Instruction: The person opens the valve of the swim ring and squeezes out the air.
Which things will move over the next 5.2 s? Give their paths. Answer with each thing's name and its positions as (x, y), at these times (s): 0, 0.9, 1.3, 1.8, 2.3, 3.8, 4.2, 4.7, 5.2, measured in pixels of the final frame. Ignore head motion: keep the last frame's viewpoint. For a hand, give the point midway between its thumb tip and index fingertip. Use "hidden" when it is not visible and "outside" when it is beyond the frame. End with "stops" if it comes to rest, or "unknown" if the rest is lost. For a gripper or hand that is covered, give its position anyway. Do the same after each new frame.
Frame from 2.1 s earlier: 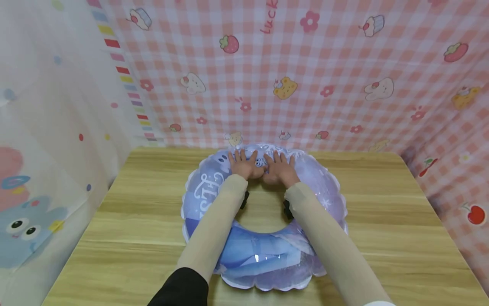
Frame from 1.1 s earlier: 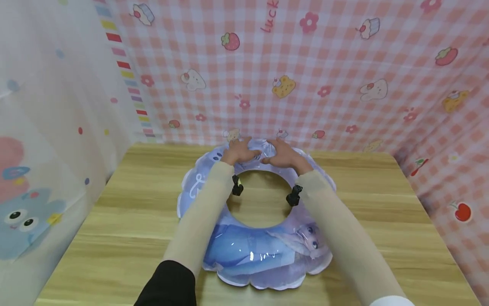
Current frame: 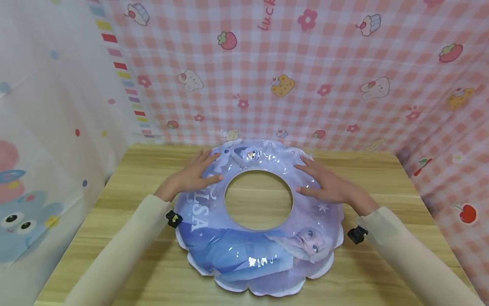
left hand: (220, 165) (220, 180) (221, 181) unknown
right hand: (292, 177) (293, 191) unknown

